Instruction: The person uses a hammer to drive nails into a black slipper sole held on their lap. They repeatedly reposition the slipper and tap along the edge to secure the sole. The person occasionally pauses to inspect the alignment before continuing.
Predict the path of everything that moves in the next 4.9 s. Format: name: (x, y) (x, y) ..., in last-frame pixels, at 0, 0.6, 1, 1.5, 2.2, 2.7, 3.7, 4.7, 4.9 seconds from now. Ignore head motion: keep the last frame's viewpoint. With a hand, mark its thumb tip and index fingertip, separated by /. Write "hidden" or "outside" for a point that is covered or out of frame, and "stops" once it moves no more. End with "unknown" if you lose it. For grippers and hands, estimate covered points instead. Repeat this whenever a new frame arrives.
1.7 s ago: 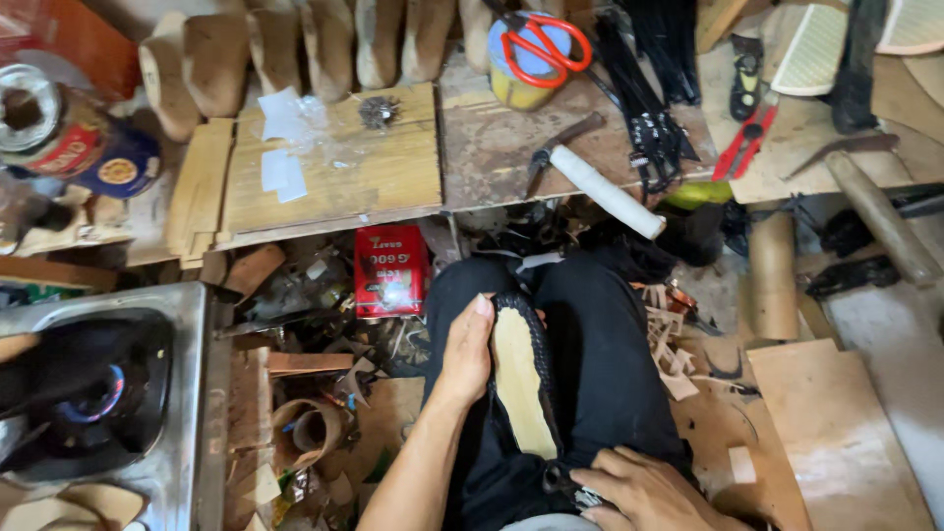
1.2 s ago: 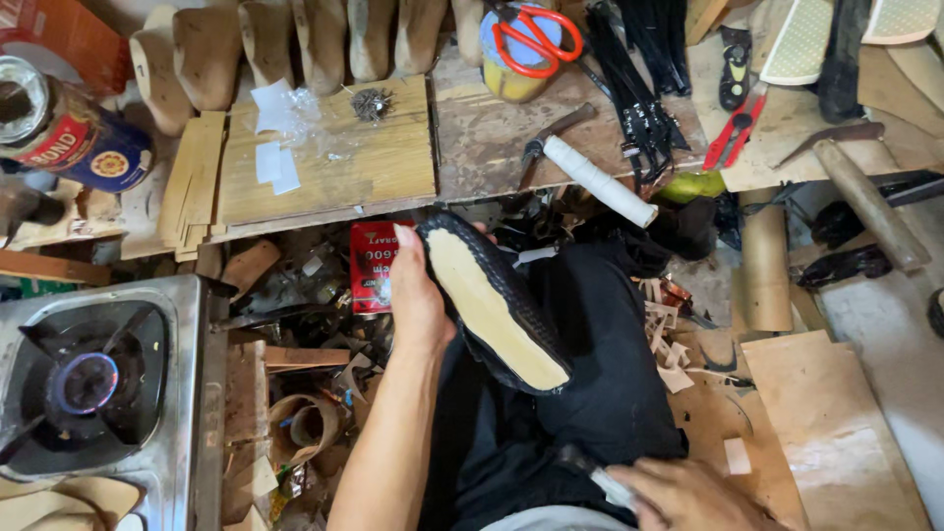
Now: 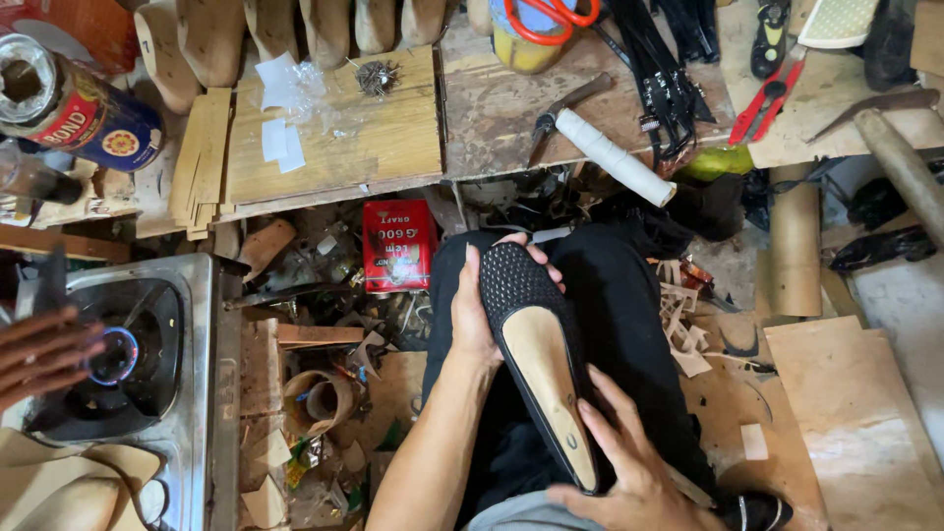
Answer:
black woven slipper on a wooden last: (540, 361) (588, 422) (582, 424) (592, 396) (609, 398) stops
left hand: (468, 247)/(522, 239) (538, 375)/(566, 308) (591, 493)/(565, 339) (592, 416)/(583, 313) (622, 382)/(598, 287) (617, 370)/(586, 283) (619, 378)/(590, 286) (611, 410)/(610, 320) (607, 412)/(609, 328)
right hand: (558, 490)/(585, 400) (585, 479)/(594, 374) (587, 473)/(595, 360) (597, 410)/(599, 337) (672, 366)/(639, 322) (649, 356)/(630, 317) (653, 338)/(649, 321) (622, 403)/(621, 347) (625, 409)/(623, 355)

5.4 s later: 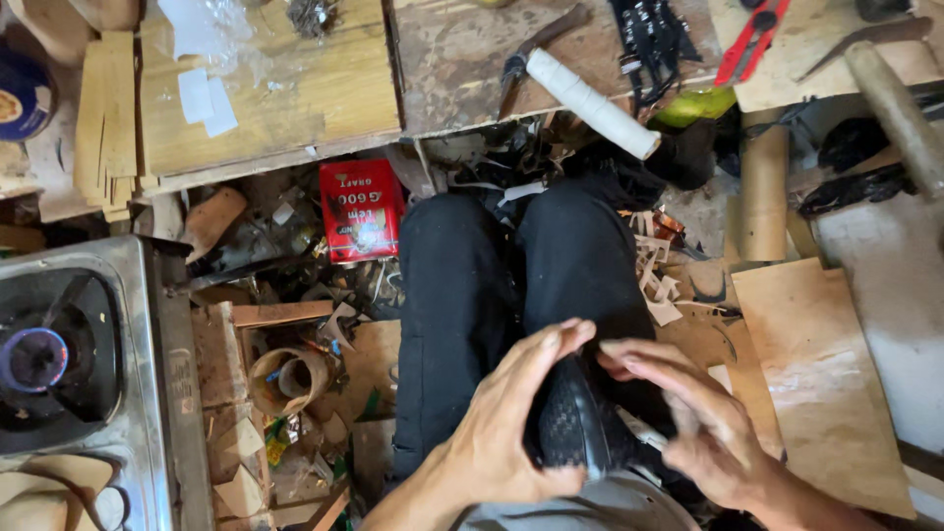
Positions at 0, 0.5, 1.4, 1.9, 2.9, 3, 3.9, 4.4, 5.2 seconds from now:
black woven slipper on a wooden last: (578, 417) (546, 351) (595, 371) (579, 366) (505, 260) (506, 261) (531, 253) (540, 245) (558, 234)
lasting pliers with white-wrapped handles: (639, 432) (619, 406) (661, 350) (623, 339) (530, 337) (526, 335) (526, 321) (569, 293) (591, 283)
left hand: (582, 459)/(551, 338) (547, 314)/(520, 244) (602, 349)/(597, 271) (591, 331)/(580, 255) (476, 329)/(480, 279) (474, 330)/(482, 280) (504, 292)/(501, 247) (512, 287)/(514, 238) (542, 268)/(541, 216)
right hand: (642, 434)/(628, 360) (629, 424)/(630, 382) (665, 381)/(669, 394) (613, 360)/(611, 343) (533, 360)/(523, 321) (530, 353)/(520, 313) (534, 345)/(531, 315) (572, 312)/(573, 284) (584, 297)/(586, 296)

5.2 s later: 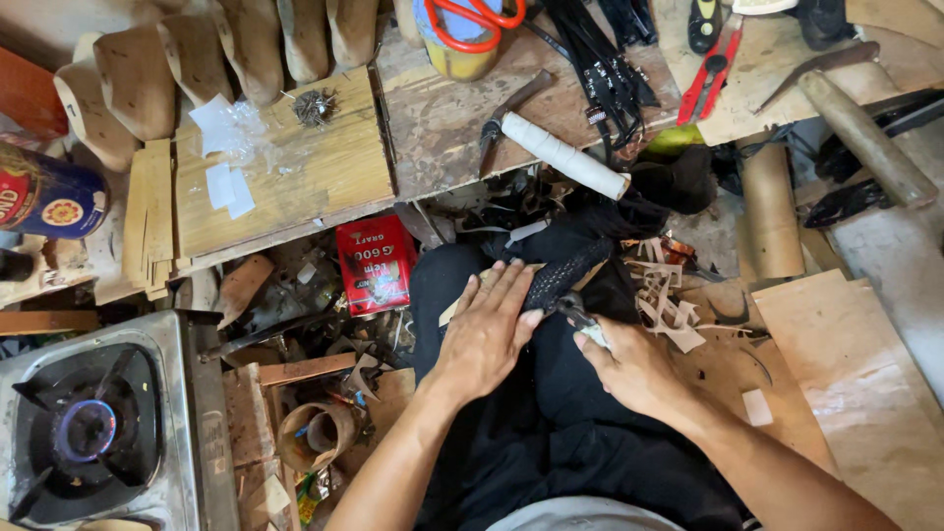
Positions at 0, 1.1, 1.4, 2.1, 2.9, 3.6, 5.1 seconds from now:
black woven slipper on a wooden last: (546, 283) (544, 279) (536, 280) (508, 280) (554, 276) (501, 312) (528, 292)
lasting pliers with white-wrapped handles: (587, 324) (600, 282) (591, 277) (554, 311) (627, 297) (614, 344) (541, 342)
left hand: (535, 316)/(528, 268) (534, 291)/(533, 233) (502, 322)/(489, 267) (446, 334)/(449, 293) (556, 312)/(538, 261) (445, 372)/(432, 315) (513, 323)/(507, 286)
right hand: (582, 339)/(585, 337) (583, 293)/(587, 298) (582, 290)/(592, 294) (547, 324)/(550, 320) (609, 301)/(598, 306) (604, 360)/(590, 333) (557, 364)/(557, 341)

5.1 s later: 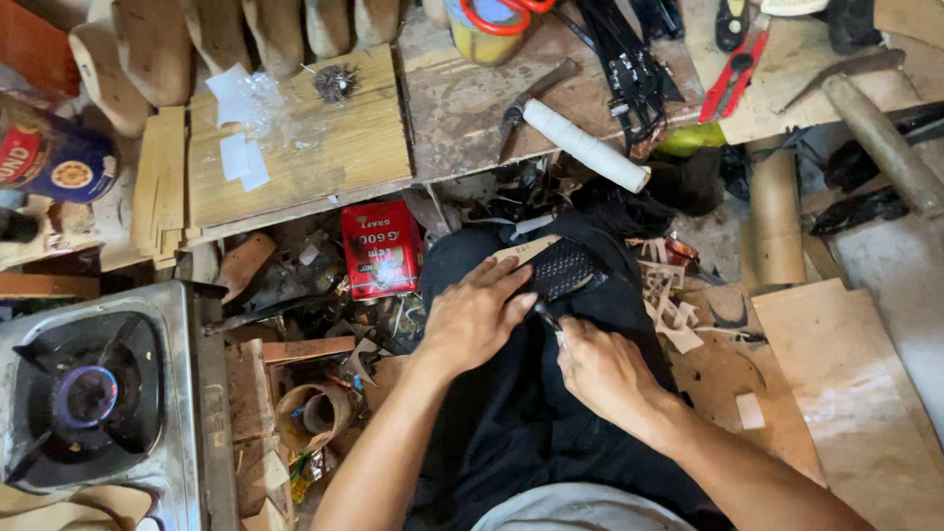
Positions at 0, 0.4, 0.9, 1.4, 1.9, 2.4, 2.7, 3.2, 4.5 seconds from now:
black woven slipper on a wooden last: (546, 273) (549, 273) (549, 273) (542, 266) (521, 286) (519, 293) (517, 288) (530, 285) (531, 277)
lasting pliers with white-wrapped handles: (553, 324) (604, 300) (605, 311) (580, 298) (566, 360) (542, 370) (533, 348) (534, 344) (567, 356)
left hand: (529, 302)/(525, 267) (535, 300)/(536, 259) (529, 301)/(532, 255) (523, 296)/(530, 247) (470, 316)/(470, 277) (480, 362)/(477, 320) (474, 336)/(470, 300) (508, 317)/(500, 280) (519, 324)/(503, 267)
right hand: (568, 347)/(569, 325) (605, 324)/(603, 308) (599, 318)/(606, 300) (579, 318)/(594, 316) (559, 364)/(553, 365) (541, 381)/(528, 371) (531, 360)/(527, 345) (545, 366)/(549, 361) (557, 367)/(564, 359)

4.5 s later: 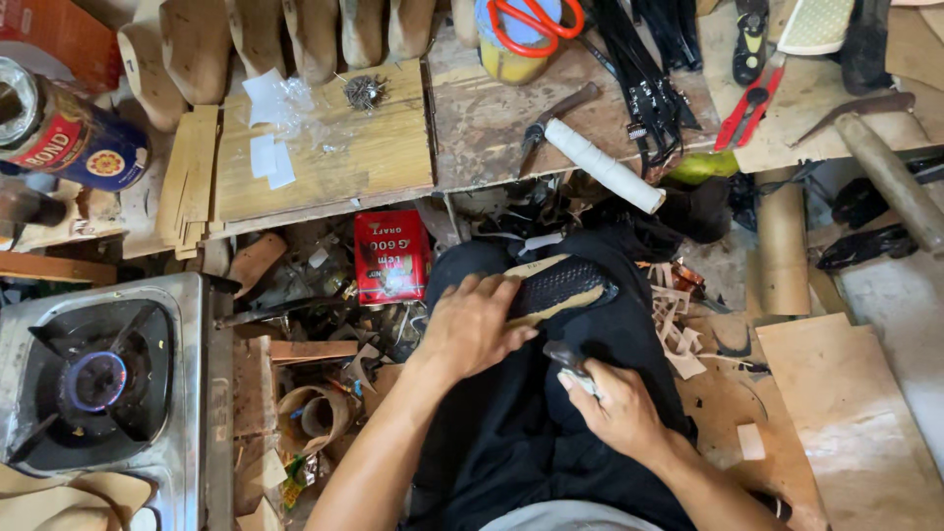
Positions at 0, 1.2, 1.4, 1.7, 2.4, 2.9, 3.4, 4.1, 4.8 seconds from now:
black woven slipper on a wooden last: (543, 289) (578, 406) (580, 410) (572, 410) (543, 377) (515, 351) (512, 352) (548, 393) (582, 446)
lasting pliers with white-wrapped handles: (574, 370) (607, 346) (616, 337) (612, 340) (604, 211) (386, 25) (402, 75) (600, 365) (624, 410)
left hand: (528, 335)/(515, 278) (591, 365)/(570, 288) (604, 367)/(583, 288) (590, 367)/(573, 297) (516, 301)/(525, 280) (494, 285)/(505, 266) (492, 289)/(502, 267) (515, 295)/(537, 306) (567, 339)/(584, 355)
right hand: (564, 380)/(571, 374) (664, 385)/(621, 315) (678, 367)/(638, 304) (653, 373)/(614, 312) (617, 232)/(602, 192) (379, 44)/(370, 4) (418, 93)/(397, 57) (612, 391)/(598, 390) (631, 446)/(647, 451)

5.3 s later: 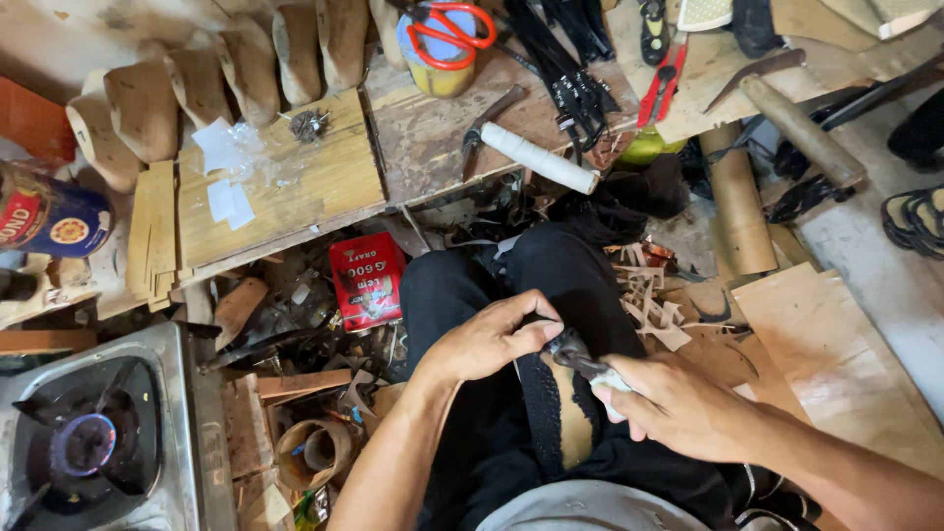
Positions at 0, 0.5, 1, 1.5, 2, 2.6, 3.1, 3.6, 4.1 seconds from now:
black woven slipper on a wooden last: (558, 401) (554, 401) (547, 379) (562, 379) stops
lasting pliers with white-wrapped handles: (593, 370) (566, 358) (580, 363) (582, 322) (604, 330) (594, 336) (592, 334) (597, 335) (588, 349)
left hand: (552, 330)/(551, 325) (533, 314)/(540, 318) (525, 312)/(536, 288) (571, 343)/(560, 267) (566, 326)/(559, 271) (562, 317)/(564, 275) (561, 321)/(562, 277) (558, 327)/(560, 284) (548, 326)/(554, 289)
right hand: (606, 394)/(601, 394) (568, 373)/(583, 368) (579, 382)/(578, 376) (648, 354)/(604, 301) (606, 348)/(592, 306) (604, 360)/(597, 304) (607, 362)/(596, 301) (609, 369)/(596, 310) (601, 378)/(591, 321)

